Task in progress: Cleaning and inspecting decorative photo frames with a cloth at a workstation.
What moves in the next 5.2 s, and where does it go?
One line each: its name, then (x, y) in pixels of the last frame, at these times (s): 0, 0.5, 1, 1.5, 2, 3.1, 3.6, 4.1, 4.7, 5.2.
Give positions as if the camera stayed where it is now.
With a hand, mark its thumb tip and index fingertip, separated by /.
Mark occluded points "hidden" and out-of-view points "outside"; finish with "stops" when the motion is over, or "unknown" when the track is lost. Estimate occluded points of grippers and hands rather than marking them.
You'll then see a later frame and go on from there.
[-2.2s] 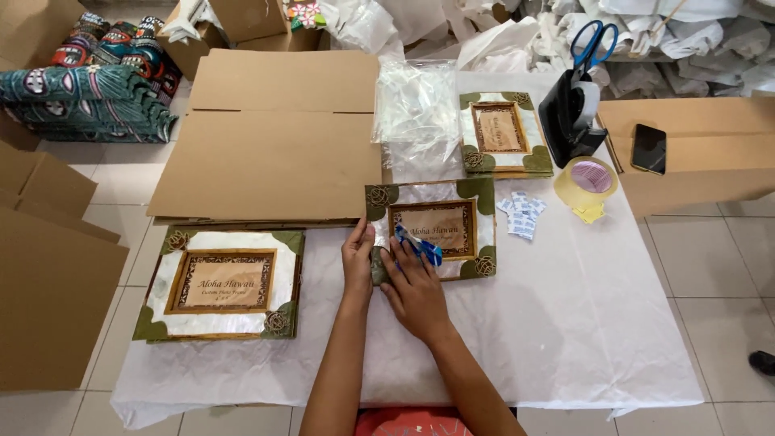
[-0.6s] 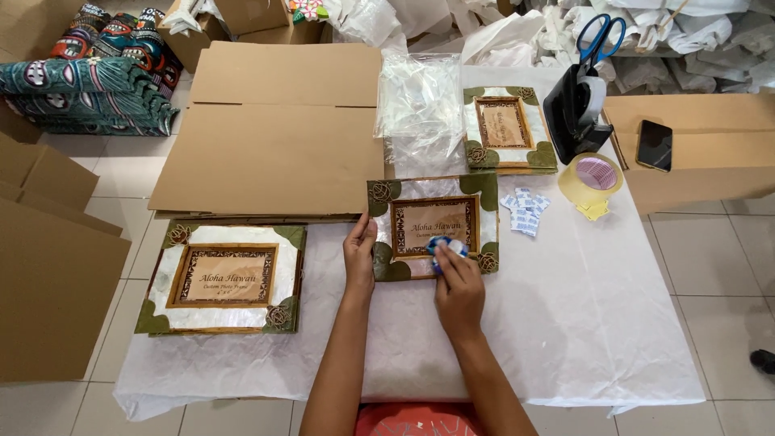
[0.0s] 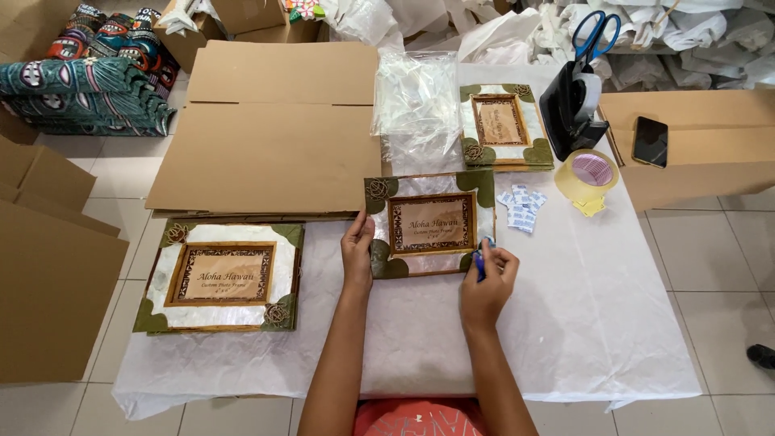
blue and white cloth: (482, 257) (476, 256) (474, 253) (480, 238) (478, 222) (452, 194) (470, 188) (478, 187) (428, 178) (405, 178)
right hand: (478, 258)/(484, 239) (474, 259)/(472, 242) (476, 253)/(474, 238) (480, 244)/(479, 228) (477, 230)/(477, 211) (453, 200)/(449, 184) (468, 196)/(468, 179) (478, 195)/(485, 171) (420, 196)/(412, 177) (403, 198)/(387, 180)

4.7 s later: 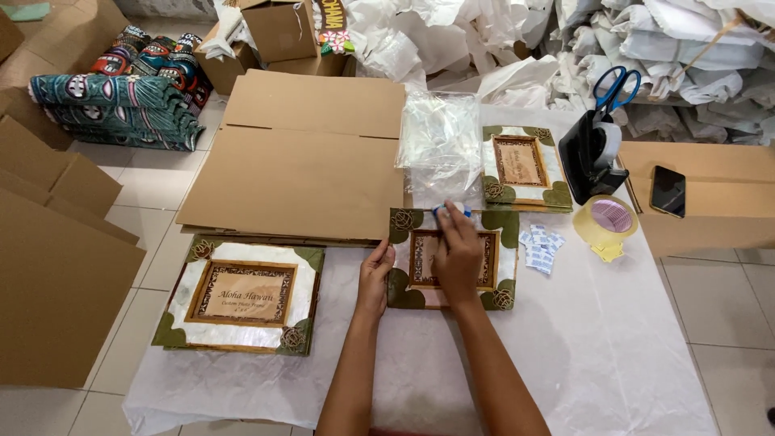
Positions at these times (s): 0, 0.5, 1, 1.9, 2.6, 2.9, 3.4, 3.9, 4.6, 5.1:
blue and white cloth: (452, 213) (431, 211) (429, 224) (387, 258) (419, 288) (392, 292) (400, 291) (430, 286) (422, 288) (446, 285)
right hand: (442, 229)/(436, 211) (427, 230)/(413, 212) (426, 243)/(412, 225) (396, 277)/(375, 262) (403, 301)/(393, 292) (398, 304)/(388, 293) (408, 304)/(401, 288) (435, 294)/(432, 279) (420, 297)/(416, 282) (443, 291)/(450, 275)

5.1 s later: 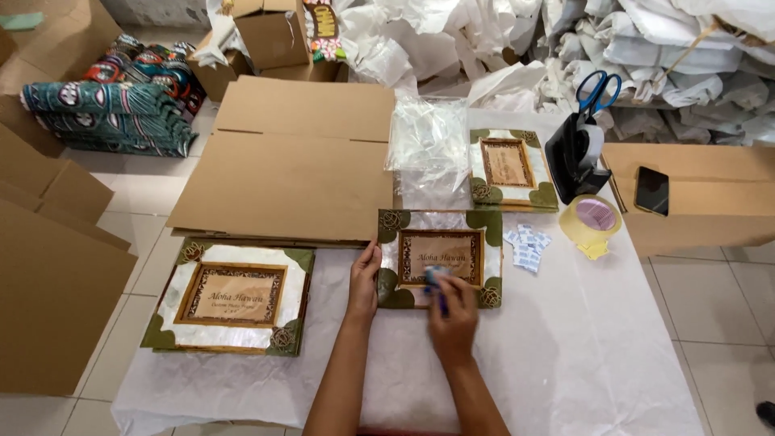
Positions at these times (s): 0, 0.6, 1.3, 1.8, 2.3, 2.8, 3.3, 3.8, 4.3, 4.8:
blue and white cloth: (435, 285) (457, 277) (452, 275) (459, 259) (421, 277) (449, 269) (415, 281) (438, 271) (455, 306) (454, 322)
right hand: (431, 291)/(438, 275) (445, 297)/(459, 268) (441, 296)/(453, 267) (452, 284)/(458, 257) (423, 300)/(416, 277) (435, 290)/(445, 261) (418, 303)/(410, 282) (427, 298)/(435, 266) (469, 308)/(457, 305) (466, 311)/(456, 320)

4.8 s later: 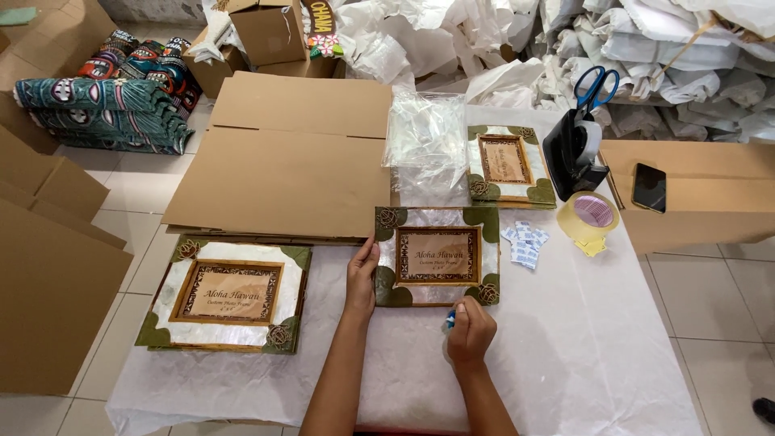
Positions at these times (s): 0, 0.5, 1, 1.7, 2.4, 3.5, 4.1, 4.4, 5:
blue and white cloth: (452, 319) (463, 294) (484, 266) (475, 280) (427, 285) (481, 280) (448, 299) (421, 289) (393, 287)
right hand: (463, 307)/(453, 317) (462, 321)/(465, 276) (480, 279)/(483, 253) (482, 290)/(474, 274) (432, 300)/(421, 288) (479, 285)/(474, 270) (444, 299)/(443, 288) (415, 301)/(410, 284) (388, 300)/(379, 294)

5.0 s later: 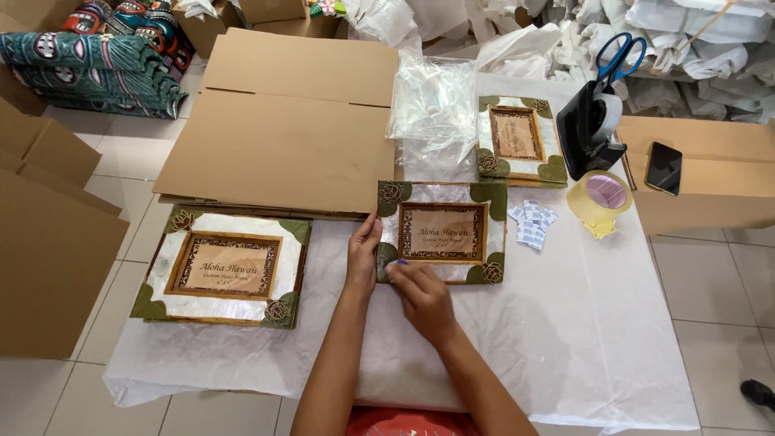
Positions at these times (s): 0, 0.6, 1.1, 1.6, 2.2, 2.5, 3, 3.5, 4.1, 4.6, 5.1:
blue and white cloth: (397, 265) (393, 257) (383, 245) (391, 237) (412, 228) (395, 223) (410, 226) (412, 225) (437, 236) (477, 239) (431, 234)
right hand: (391, 278)/(382, 272) (389, 263)/(379, 257) (386, 257)/(375, 245) (397, 249)/(388, 235) (416, 244)/(408, 225) (394, 247)/(383, 225) (422, 249)/(411, 224) (397, 250)/(409, 218) (388, 259)/(393, 227) (425, 247)/(440, 218) (391, 261)/(399, 228)

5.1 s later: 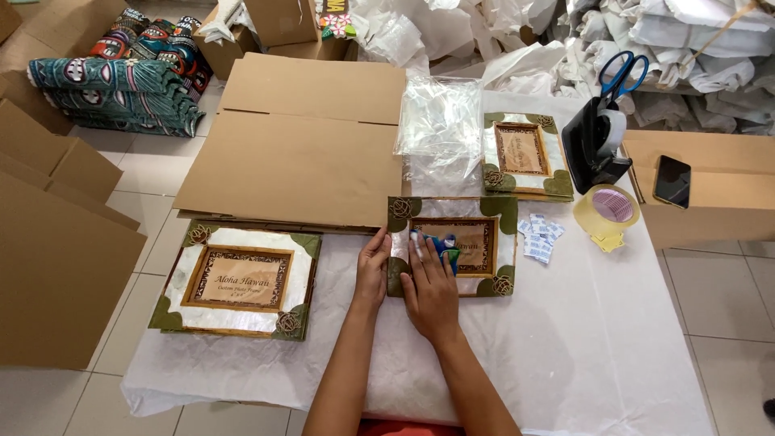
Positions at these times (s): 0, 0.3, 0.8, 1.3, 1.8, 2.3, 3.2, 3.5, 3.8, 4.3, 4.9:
green-cornered photo frame: (452, 246) (451, 246) (450, 245) (452, 244) (452, 246) (451, 246) (450, 246) (452, 246) (448, 246) (348, 269) (223, 292)
blue and white cloth: (438, 247) (472, 253) (435, 252) (448, 241) (474, 217) (477, 214) (476, 274) (462, 291) (493, 324) (431, 351) (311, 368)
left hand: (391, 236)/(389, 222) (390, 237)/(387, 222) (384, 238)/(383, 225) (389, 238)/(386, 223) (389, 236)/(387, 222) (389, 236)/(386, 222) (389, 236)/(387, 223) (390, 237)/(386, 223) (384, 236)/(382, 221) (215, 287)/(267, 257) (118, 313)/(127, 298)
right hand: (399, 273)/(406, 241) (430, 261)/(443, 232) (385, 277)/(389, 242) (390, 244)/(400, 210) (457, 222)/(485, 197) (451, 222)/(477, 196) (477, 286)/(475, 258) (473, 295)/(462, 274) (512, 275)/(505, 283) (423, 292)/(409, 301) (276, 307)/(309, 326)

